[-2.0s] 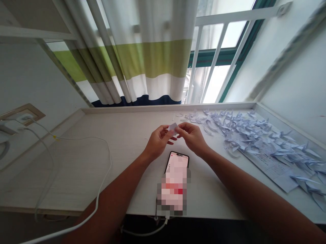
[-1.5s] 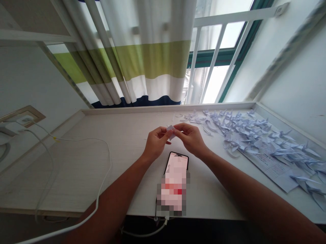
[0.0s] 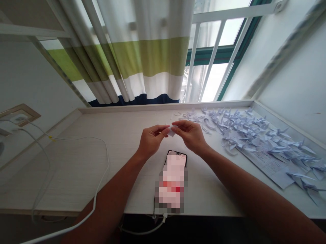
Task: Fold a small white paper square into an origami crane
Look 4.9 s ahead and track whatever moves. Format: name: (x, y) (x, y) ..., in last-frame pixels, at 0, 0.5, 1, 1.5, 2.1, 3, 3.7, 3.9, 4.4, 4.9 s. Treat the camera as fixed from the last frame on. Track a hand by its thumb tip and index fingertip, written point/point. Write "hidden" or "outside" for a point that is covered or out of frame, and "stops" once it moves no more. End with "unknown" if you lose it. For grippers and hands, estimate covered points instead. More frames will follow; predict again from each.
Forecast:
small folded white paper: (172, 131) (170, 133) (169, 131) (170, 131) (167, 128) (169, 130) (169, 134) (168, 135) (167, 136) (168, 138)
left hand: (171, 129)/(170, 126) (171, 128)/(170, 130) (171, 128)/(168, 129) (173, 131)/(171, 126) (168, 128)/(171, 121) (171, 129)/(171, 129) (167, 134)/(164, 136) (165, 136)/(163, 134) (164, 135)/(167, 128) (166, 141)/(167, 142)
right hand: (171, 128)/(172, 125) (169, 128)/(170, 131) (169, 130)/(168, 126) (173, 124)/(172, 126) (172, 132)/(169, 133) (170, 126)/(171, 130) (172, 134)/(170, 131) (174, 132)/(172, 129) (171, 140)/(167, 140) (173, 140)/(170, 140)

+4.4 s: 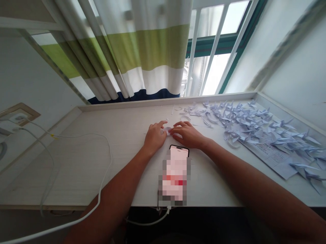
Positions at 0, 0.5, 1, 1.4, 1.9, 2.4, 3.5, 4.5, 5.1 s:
small folded white paper: (169, 131) (169, 133) (170, 131) (171, 131) (171, 131) (169, 133) (171, 134) (169, 123) (169, 124)
left hand: (165, 130)/(168, 123) (167, 136)/(168, 137) (166, 134)/(168, 135) (168, 133)/(170, 133) (169, 136)/(172, 137) (166, 136)/(167, 137) (166, 136)/(167, 136) (169, 123)/(169, 125) (166, 120)/(164, 120)
right hand: (173, 135)/(169, 135) (174, 135)/(171, 135) (175, 133)/(174, 135) (175, 132)/(173, 134) (176, 133)/(171, 138) (174, 134)/(171, 136) (175, 132)/(172, 128) (170, 127)/(172, 123) (170, 129)/(169, 124)

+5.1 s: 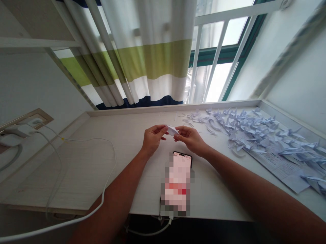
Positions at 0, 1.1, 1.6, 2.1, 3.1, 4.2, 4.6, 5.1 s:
small folded white paper: (172, 131) (175, 133) (177, 134) (177, 133) (176, 134) (178, 134) (179, 135) (181, 133)
left hand: (169, 127)/(168, 127) (171, 131)/(170, 133) (174, 132)/(173, 137) (175, 134)/(175, 133) (175, 136)/(173, 136) (178, 137)/(176, 135) (178, 138)/(177, 138) (178, 137)/(179, 141)
right hand: (173, 135)/(173, 131) (174, 137)/(174, 131) (175, 137)/(173, 130) (175, 134)/(174, 131) (175, 134)/(171, 132) (177, 131)/(176, 134) (180, 126)/(179, 133) (182, 122)/(180, 129)

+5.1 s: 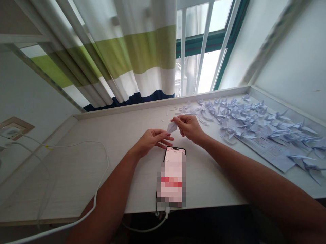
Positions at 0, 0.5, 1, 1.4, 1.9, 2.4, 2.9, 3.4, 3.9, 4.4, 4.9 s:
small folded white paper: (172, 127) (172, 127) (175, 119) (164, 122) (162, 120) (163, 125) (169, 131) (170, 130) (171, 131) (169, 126) (171, 124)
left hand: (170, 131)/(171, 135) (171, 134)/(170, 138) (172, 135)/(171, 127) (168, 124)/(169, 121) (163, 121)/(162, 117) (168, 125)/(168, 125) (175, 131)/(174, 131) (176, 132)/(175, 130) (174, 130)/(176, 132) (168, 124)/(172, 129) (172, 131)/(173, 132)
right hand: (172, 116)/(172, 123) (171, 116)/(172, 124) (179, 108)/(179, 116) (170, 117)/(171, 122) (163, 126)/(168, 127) (166, 123)/(167, 123) (169, 122)/(170, 126) (169, 119)/(170, 127) (169, 119)/(171, 128) (168, 121)/(172, 129) (169, 119)/(173, 129)

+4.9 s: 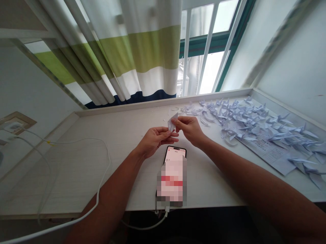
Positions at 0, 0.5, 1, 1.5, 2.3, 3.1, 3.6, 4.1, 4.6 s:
small folded white paper: (173, 123) (172, 124) (167, 123) (167, 127) (168, 119) (167, 121) (166, 124) (168, 127) (168, 127)
left hand: (174, 130)/(175, 132) (172, 127)/(176, 131) (160, 117)/(165, 121) (169, 126)/(167, 123) (168, 124)/(163, 122) (170, 125)/(169, 125) (167, 123)/(166, 124) (170, 124)/(168, 124) (167, 122)/(168, 125)
right hand: (171, 119)/(175, 129) (170, 121)/(174, 130) (169, 124)/(164, 122) (167, 125)/(169, 126) (167, 121)/(175, 126) (168, 125)/(170, 122) (168, 126)/(166, 128) (167, 124)/(171, 124) (169, 121)/(167, 128)

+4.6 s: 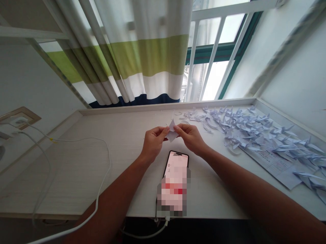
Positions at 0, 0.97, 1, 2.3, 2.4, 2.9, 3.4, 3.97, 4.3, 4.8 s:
left hand: (172, 126)/(172, 130) (173, 128)/(172, 131) (173, 127)/(171, 131) (174, 130)/(174, 129) (175, 132)/(175, 130) (167, 130)/(169, 129) (172, 131)/(173, 124) stops
right hand: (174, 126)/(171, 133) (172, 126)/(172, 134) (173, 125)/(172, 134) (174, 128)/(174, 129) (176, 127)/(177, 127) (174, 135)/(167, 136) (174, 133)/(171, 133) (172, 134)/(168, 134) (174, 130)/(172, 121) (174, 130)/(172, 130)

